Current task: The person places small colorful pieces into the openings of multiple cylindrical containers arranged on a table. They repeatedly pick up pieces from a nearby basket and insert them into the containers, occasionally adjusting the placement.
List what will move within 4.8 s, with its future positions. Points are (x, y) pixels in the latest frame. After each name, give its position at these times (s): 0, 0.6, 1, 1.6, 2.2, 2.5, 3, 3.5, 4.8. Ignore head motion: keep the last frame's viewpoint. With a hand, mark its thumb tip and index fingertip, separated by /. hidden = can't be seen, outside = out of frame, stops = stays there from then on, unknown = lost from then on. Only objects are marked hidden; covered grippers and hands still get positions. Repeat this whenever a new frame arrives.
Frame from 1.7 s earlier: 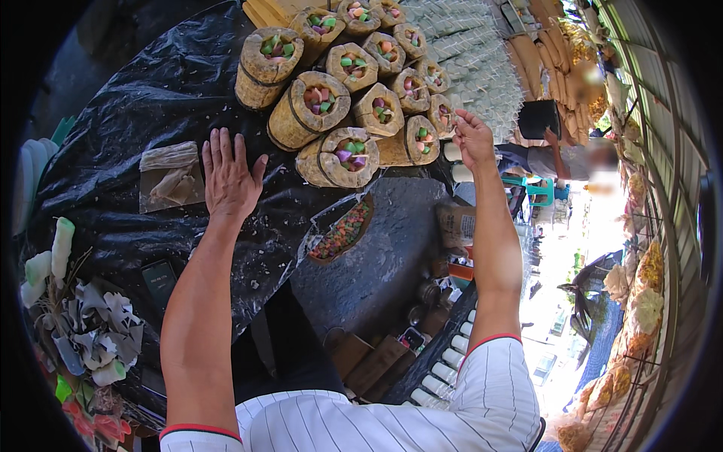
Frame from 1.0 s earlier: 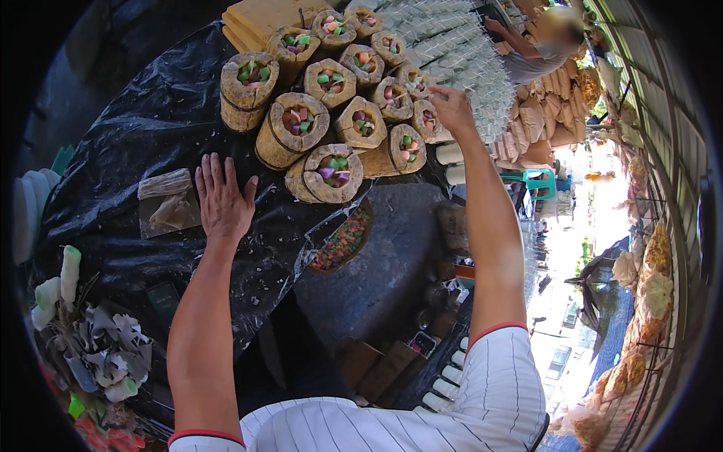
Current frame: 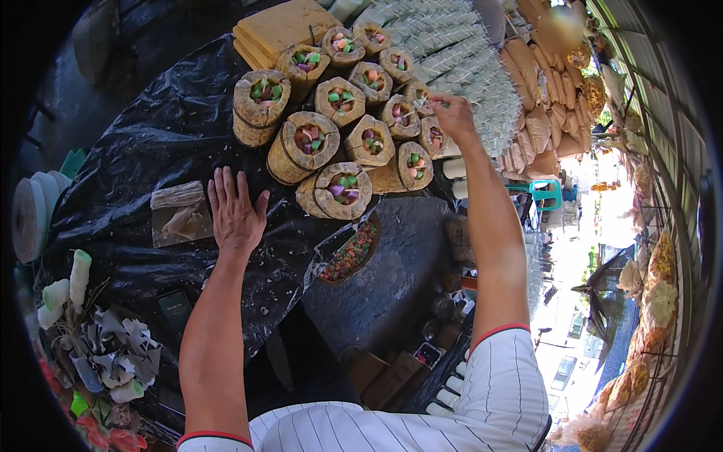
small green wax piece: hidden (440, 105) hidden hidden hidden hidden (397, 84) (400, 174) (347, 270)
right hand: (431, 104)/(430, 99) (428, 105)/(426, 99) (407, 90)/(404, 86) (386, 82)/(375, 74) (393, 77)/(386, 76) (397, 79)/(391, 75) (400, 90)/(388, 81) (410, 166)/(388, 170) (355, 264)/(343, 267)

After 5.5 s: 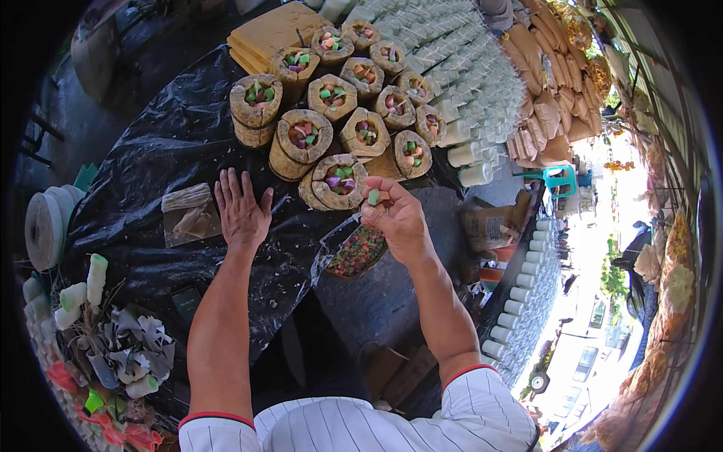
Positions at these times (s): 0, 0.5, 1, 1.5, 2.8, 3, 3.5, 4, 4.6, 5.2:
small green wax piece: (374, 197) (358, 190) (343, 187) (383, 190) (340, 254) (335, 260) hidden hidden hidden hidden
right hand: (366, 196)/(363, 189) (348, 199)/(355, 184) (347, 196)/(348, 177) (389, 186)/(383, 187) (360, 218)/(358, 214) (321, 256)/(321, 255) (290, 226)/(292, 202) (288, 235)/(286, 226) (290, 235)/(285, 224) (294, 238)/(288, 231)

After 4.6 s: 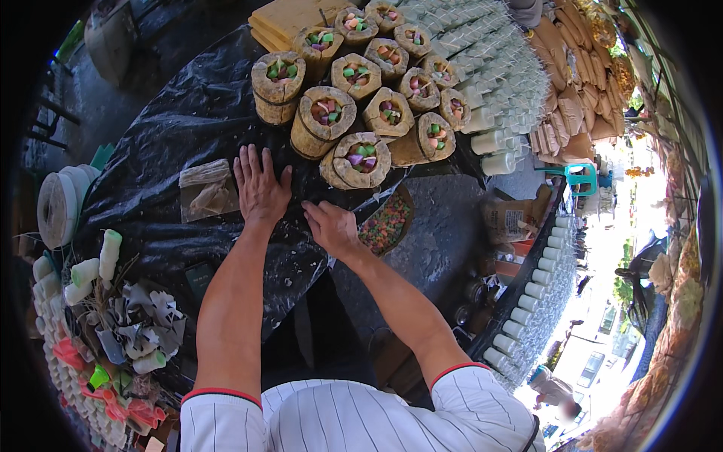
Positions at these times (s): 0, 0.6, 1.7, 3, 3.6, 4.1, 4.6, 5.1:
small green wax piece: hidden hidden (331, 215) (387, 153) (391, 181) (394, 202) (390, 199) (390, 197)
small orange wax piece: hidden hidden hidden hidden (420, 138) (377, 201) hidden hidden
right hand: (308, 214)/(304, 202) (313, 217)/(307, 210) (313, 214)/(316, 211) (381, 161)/(383, 146) (407, 136)/(407, 125) (373, 198)/(375, 190) (369, 191)/(369, 177) (376, 198)/(372, 186)

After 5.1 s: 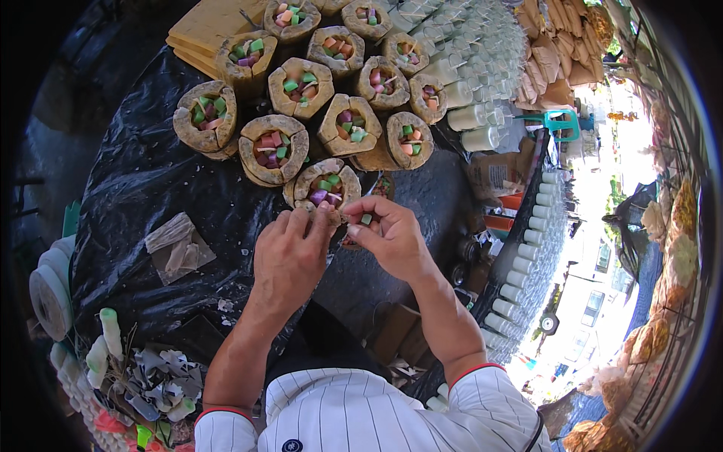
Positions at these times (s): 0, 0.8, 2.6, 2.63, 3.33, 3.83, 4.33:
small green wax piece: (366, 219) (433, 150) hidden hidden hidden hidden hidden
left hand: (325, 231)/(327, 206) (239, 218)/(235, 203) (235, 195)/(214, 181) stops
right hand: (351, 224)/(344, 210) (426, 157)/(433, 149) (416, 164)/(409, 155) (418, 155)/(413, 144) (406, 98)/(398, 85) (403, 101)/(405, 95) (409, 92)/(405, 86)

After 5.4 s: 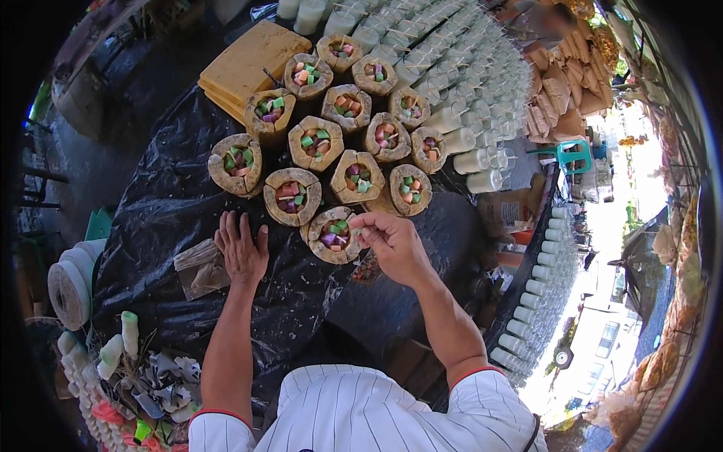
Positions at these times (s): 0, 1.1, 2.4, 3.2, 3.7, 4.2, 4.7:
right hand: (365, 232)/(354, 224) (353, 247)/(347, 230) (337, 266)/(336, 243) (328, 271)/(325, 236) (331, 279)/(327, 243) (332, 281)/(330, 240) (322, 309)/(315, 289)

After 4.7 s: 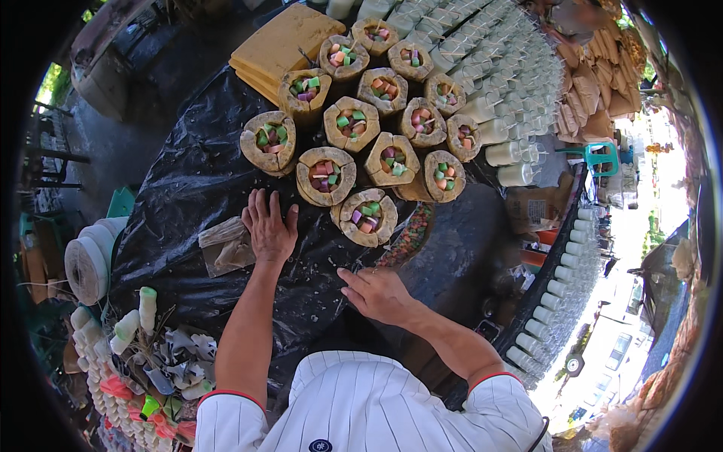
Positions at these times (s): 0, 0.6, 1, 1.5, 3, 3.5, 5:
left hand: (293, 206)/(273, 191) (293, 207)/(273, 191) (290, 207)/(270, 190) (288, 206)/(269, 189) (275, 211)/(260, 189) (227, 227)/(213, 203) (204, 241)/(187, 214)
right hand: (347, 292)/(342, 272) (335, 270)/(333, 258) (333, 266)/(332, 260) (398, 273)/(398, 269) (396, 230)/(398, 223) (388, 269)/(393, 266) (381, 220)/(400, 214)

